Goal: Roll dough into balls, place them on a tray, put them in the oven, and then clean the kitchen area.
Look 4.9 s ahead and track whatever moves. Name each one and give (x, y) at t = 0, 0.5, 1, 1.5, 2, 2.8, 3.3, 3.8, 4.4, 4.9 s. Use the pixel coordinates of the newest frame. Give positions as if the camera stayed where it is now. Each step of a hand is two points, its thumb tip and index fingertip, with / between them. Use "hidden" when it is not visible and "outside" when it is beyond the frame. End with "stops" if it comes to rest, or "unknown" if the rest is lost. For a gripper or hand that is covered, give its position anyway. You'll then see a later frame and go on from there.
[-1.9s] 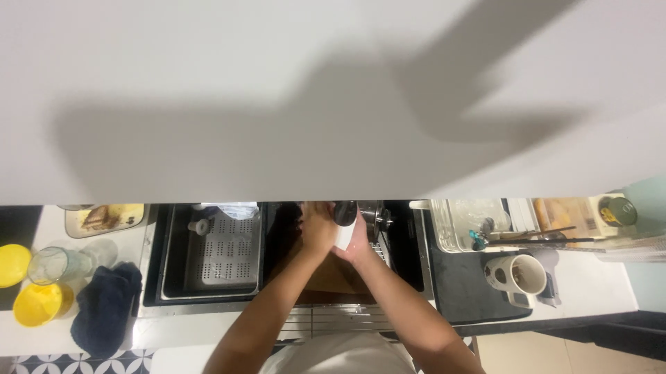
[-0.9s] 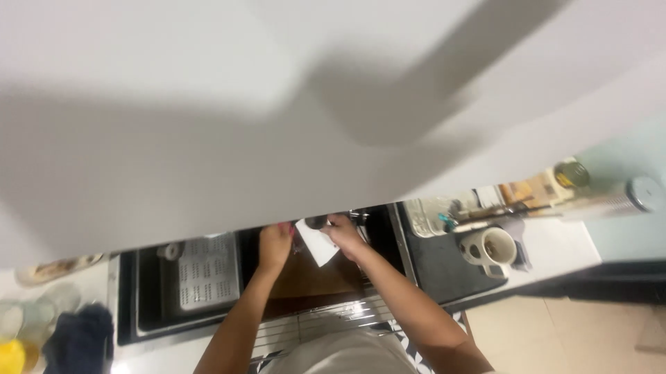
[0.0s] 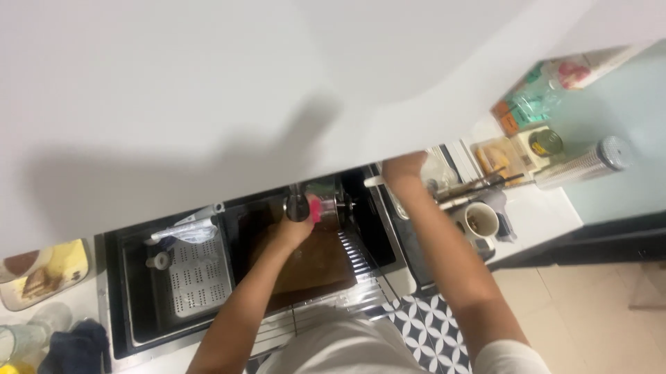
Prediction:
pink dishcloth: (314, 210) (310, 223) (305, 235) (298, 238) (279, 256) (281, 221) (289, 221) (292, 216) (303, 233) (312, 249)
metal dough hook: (349, 206) (349, 206) (349, 206) (359, 217) (368, 227) (301, 248) (312, 251) (314, 255) (314, 229) (317, 225)
left hand: (311, 215)/(308, 205) (309, 212)/(277, 217) (294, 214)/(284, 209) (302, 235)/(302, 231) (284, 246)/(289, 245) (284, 222)/(274, 219) (292, 218)/(283, 222) (295, 221)/(289, 221) (294, 225)/(292, 226) (309, 233)/(305, 245)
right hand: (384, 154)/(386, 141) (295, 202)/(268, 216) (357, 200)/(353, 197) (349, 218)/(346, 205) (356, 225)/(360, 221) (297, 217)/(290, 234) (295, 253)/(302, 256) (295, 251)/(300, 258) (314, 246)/(318, 233) (311, 200)/(311, 207)

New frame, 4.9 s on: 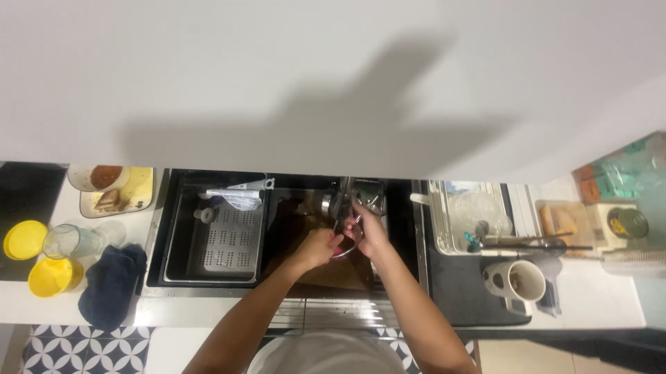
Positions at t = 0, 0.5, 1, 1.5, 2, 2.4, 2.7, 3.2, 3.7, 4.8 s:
pink dishcloth: (337, 249) (335, 224) (330, 236) (328, 226) (337, 226) (346, 227) hidden hidden hidden (340, 224)
metal dough hook: (349, 229) (361, 216) (367, 221) (365, 224) (319, 219) (319, 215) (325, 209) (325, 211) (349, 215) (354, 211)
left hand: (339, 233)/(332, 243) (340, 206)/(337, 208) (337, 208)/(339, 213) (338, 195)/(341, 205) (342, 217)/(338, 205) (348, 222)/(341, 204) (339, 235)/(341, 225) (345, 214)/(342, 201) (325, 230)/(330, 219) (337, 213)/(333, 200)
right hand: (351, 203)/(349, 210) (360, 203)/(358, 206) (377, 200)/(379, 217) (372, 202)/(378, 220) (347, 197)/(333, 188) (352, 192)/(329, 190) (360, 194)/(330, 191) (357, 200)/(329, 199) (358, 200)/(339, 202) (344, 207)/(343, 201)

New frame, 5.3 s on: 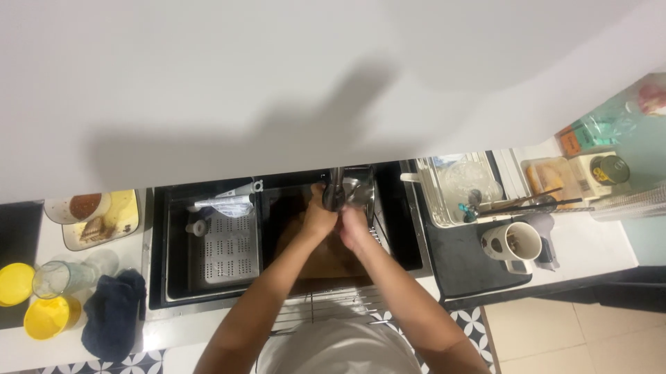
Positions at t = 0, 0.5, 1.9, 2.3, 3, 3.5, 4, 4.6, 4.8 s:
pink dishcloth: (333, 218) (327, 220) (333, 224) (309, 222) (339, 221) (349, 193) (335, 218) (330, 233) (326, 220)
metal dough hook: (349, 202) (362, 201) (356, 206) (361, 205) (538, 117) (501, 166) (496, 167) (487, 169) (487, 169)
left hand: (336, 201)/(331, 190) (325, 221)/(327, 206) (334, 219)/(332, 209) (314, 211)/(315, 214) (347, 205)/(337, 207) (357, 189)/(345, 198) (333, 190)/(331, 188) (332, 208)/(326, 208) (334, 211)/(329, 206)
right hand: (343, 197)/(338, 191) (367, 186)/(358, 180) (344, 200)/(343, 207) (356, 201)/(354, 199) (517, 118)/(509, 110) (484, 150)/(485, 154) (432, 154)/(428, 152) (352, 196)/(353, 192) (356, 195)/(354, 192)

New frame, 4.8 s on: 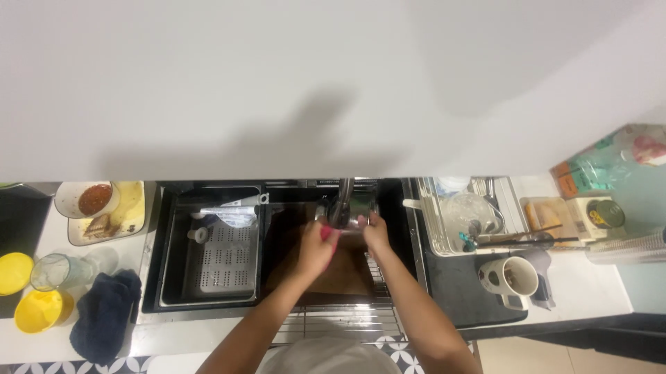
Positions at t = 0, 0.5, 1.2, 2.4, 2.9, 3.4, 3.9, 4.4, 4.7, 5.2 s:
pink dishcloth: (328, 237) (357, 250) (313, 208) (328, 193) (334, 193) (320, 239) (306, 249) (304, 219) (338, 243) (318, 233)
stainless steel mixing bowl: (350, 210) (333, 231) (347, 227) (336, 244) (342, 232) (343, 213) (344, 225) (348, 234) (347, 234) (354, 236)
left hand: (336, 229)/(331, 224) (348, 234)/(347, 207) (308, 212)/(303, 203) (332, 193)/(333, 193) (337, 214)/(340, 197) (310, 206)/(326, 219) (315, 236)/(310, 226) (303, 208)/(307, 203) (329, 222)/(335, 223) (332, 257)/(339, 249)
right hand: (358, 215)/(356, 212) (362, 224)/(352, 228) (376, 219)/(369, 231) (357, 208)/(356, 211) (370, 196)/(370, 210) (351, 211)/(362, 219) (371, 244)/(372, 224) (369, 256)/(380, 227) (367, 254)/(377, 232) (370, 255)/(386, 234)

